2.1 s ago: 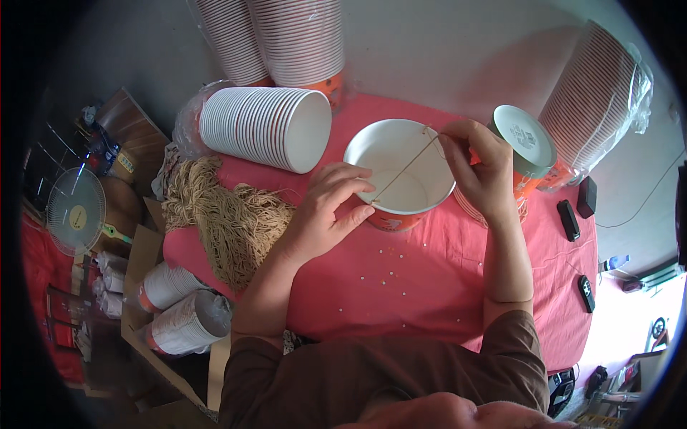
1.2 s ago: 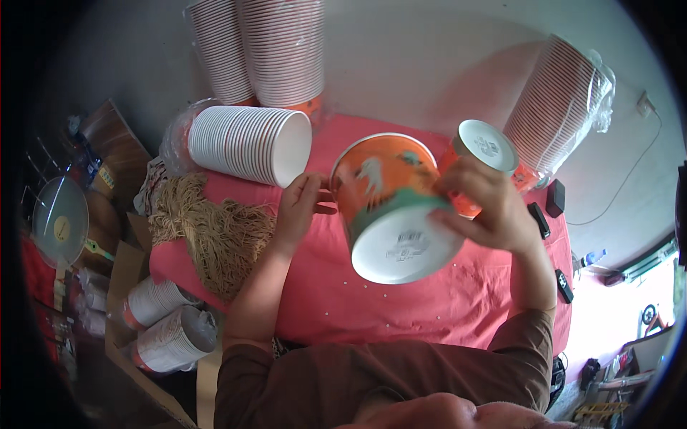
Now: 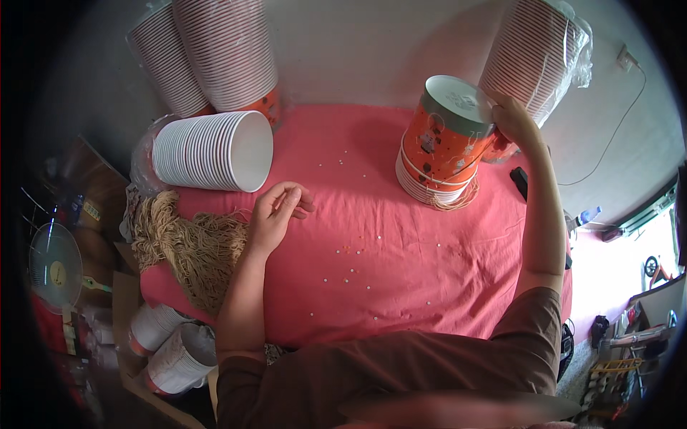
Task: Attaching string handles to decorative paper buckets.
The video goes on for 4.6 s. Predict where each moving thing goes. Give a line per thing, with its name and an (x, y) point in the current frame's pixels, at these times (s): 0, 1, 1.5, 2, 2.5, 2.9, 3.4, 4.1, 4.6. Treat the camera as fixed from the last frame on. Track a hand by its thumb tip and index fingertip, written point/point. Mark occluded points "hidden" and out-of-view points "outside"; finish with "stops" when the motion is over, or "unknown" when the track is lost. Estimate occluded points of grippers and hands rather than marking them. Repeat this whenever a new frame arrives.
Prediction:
orange Halloween paper bucket: (449, 131) (426, 146) (430, 134) stops
orange Halloween paper bucket: (249, 151) (249, 151) (246, 146) (253, 145) (276, 152) (295, 154) (294, 154) (296, 159) (312, 168)
left hand: (296, 188)/(306, 193) (228, 172)/(220, 168) (230, 173)/(214, 160) (241, 178)/(223, 164) (250, 172)/(226, 153) (313, 212)/(249, 148) (304, 204)/(242, 158) (311, 213)/(247, 160) (328, 220)/(276, 166)
right hand: (495, 108)/(483, 93) (425, 109)/(427, 95) (244, 184)/(244, 176) (248, 173)/(258, 176) (319, 166)/(317, 159) (319, 201)/(309, 193) (333, 198)/(327, 191) (363, 135)/(363, 122) (362, 128)/(367, 135)

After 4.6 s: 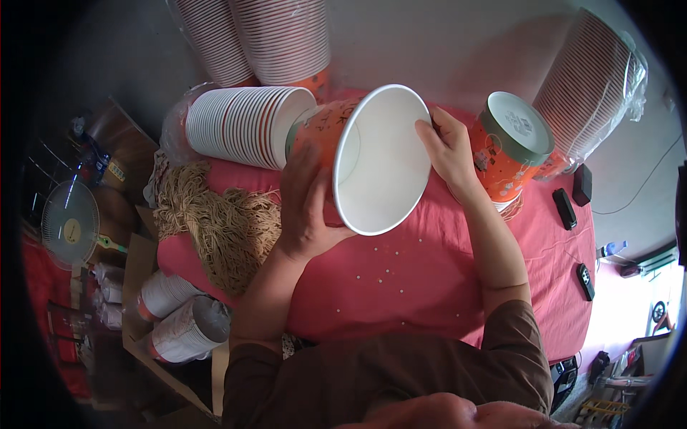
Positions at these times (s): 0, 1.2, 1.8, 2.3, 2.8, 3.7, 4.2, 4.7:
left hand: (373, 217)/(328, 152) (382, 223)/(353, 174) (375, 217)/(342, 165) unknown
right hand: (420, 124)/(424, 132) (425, 130)/(430, 136) (420, 131)/(427, 138) (421, 138)/(430, 141) (416, 129)/(423, 135) (421, 124)/(427, 129) (419, 122)/(420, 118) (427, 126)/(435, 134)

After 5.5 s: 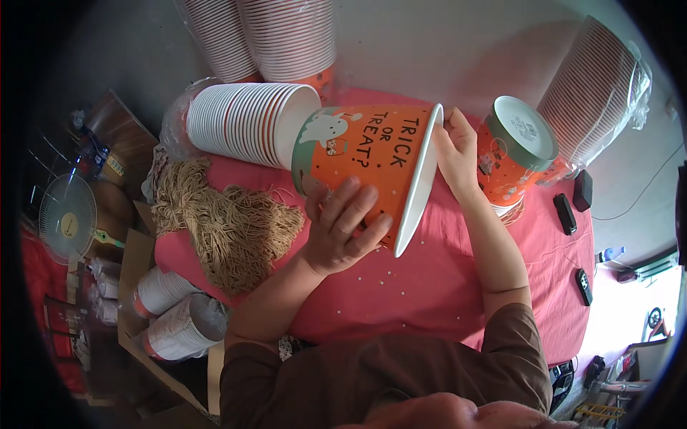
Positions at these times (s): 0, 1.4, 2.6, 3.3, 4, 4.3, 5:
orange Halloween paper bucket: (371, 168) (378, 160) (372, 164) (368, 164) (366, 163) (354, 152) (366, 152)
left hand: (389, 228)/(389, 217) (370, 227)/(316, 138) (383, 226)/(343, 163) (382, 225)/(351, 180) (385, 224)/(368, 190) (365, 207)/(337, 162) (365, 201)/(310, 132)
right hand: (433, 123)/(429, 123) (440, 108)/(424, 127) (428, 132)/(428, 131) (426, 129)/(435, 135) (430, 135)/(439, 139) (431, 151)/(430, 145) (430, 153)/(430, 149)

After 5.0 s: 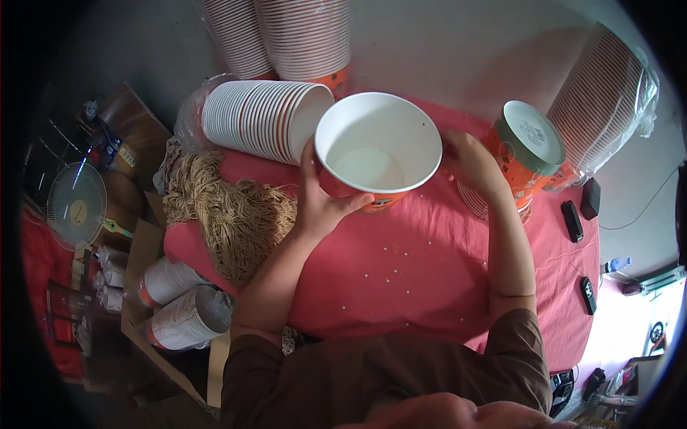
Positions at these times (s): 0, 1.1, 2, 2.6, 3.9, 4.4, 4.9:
orange Halloween paper bucket: (377, 151) (401, 173) (401, 170) (393, 175) stops
tan twine string: hidden hidden (394, 224) (368, 207) (428, 164) (390, 204) (400, 211)
left hand: (374, 199)/(323, 130) (288, 182)/(285, 179) (388, 229)/(385, 227) (364, 214)/(357, 215) (350, 200)/(344, 193) (331, 207)/(345, 200) (347, 211)/(346, 202)
right hand: (439, 155)/(440, 151) (384, 218)/(397, 208) (385, 220)/(398, 208) (391, 219)/(396, 201) (542, 116)/(536, 113) (579, 229)/(574, 227) (400, 215)/(408, 203)

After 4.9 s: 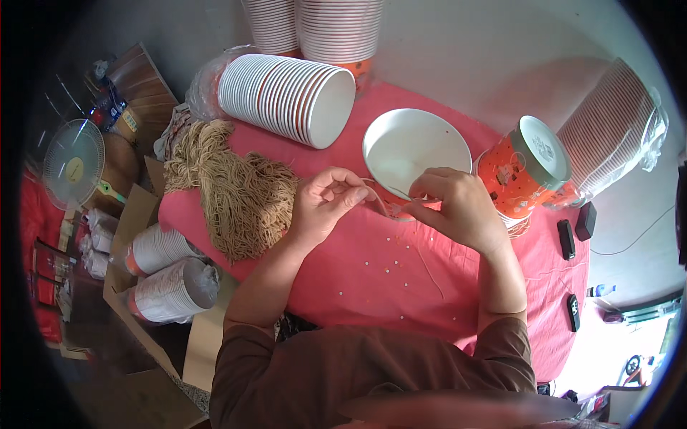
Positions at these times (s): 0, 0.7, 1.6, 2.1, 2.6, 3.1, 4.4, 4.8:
tan twine string: (413, 202) (416, 204) (421, 190) (411, 193) (402, 196) (412, 190) (393, 209) (396, 209)
left hand: (361, 195)/(361, 186) (358, 164)/(362, 159) (383, 181)/(395, 183) (378, 172)/(382, 172) (381, 178)/(387, 176) (379, 184)/(382, 184) (383, 195)/(384, 191) (391, 194)/(391, 188)
right hand: (413, 206)/(422, 195) (415, 200)/(419, 196) (419, 174)/(417, 173) (414, 182)/(415, 167) (403, 187)/(408, 177) (421, 180)/(429, 176) (399, 189)/(402, 186) (399, 186)/(397, 195)

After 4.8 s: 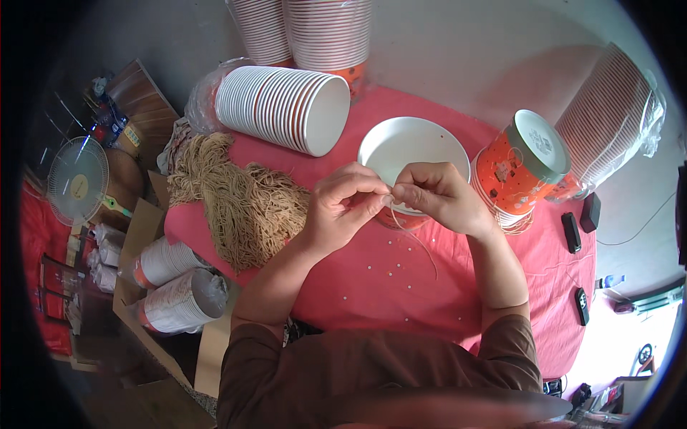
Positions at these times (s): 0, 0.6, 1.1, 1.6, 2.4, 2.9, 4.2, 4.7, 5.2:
tan twine string: (393, 212) (387, 206) (381, 196) (389, 190) (397, 184) (398, 185) (439, 169) (439, 163) (439, 157)
left hand: (387, 199)/(386, 192) (376, 186)/(377, 185) (368, 184)/(375, 189) (379, 193)/(386, 186) (378, 189)/(376, 187) (375, 186)/(375, 181) (380, 198)/(381, 195) (365, 184)/(366, 178) (404, 223)/(405, 198)
right hand: (395, 190)/(394, 199) (386, 196)/(403, 186) (388, 201)/(391, 191) (396, 196)/(396, 186) (407, 191)/(407, 177) (410, 190)/(411, 178) (473, 153)/(479, 150) (474, 143)/(481, 144) (474, 152)/(479, 149)

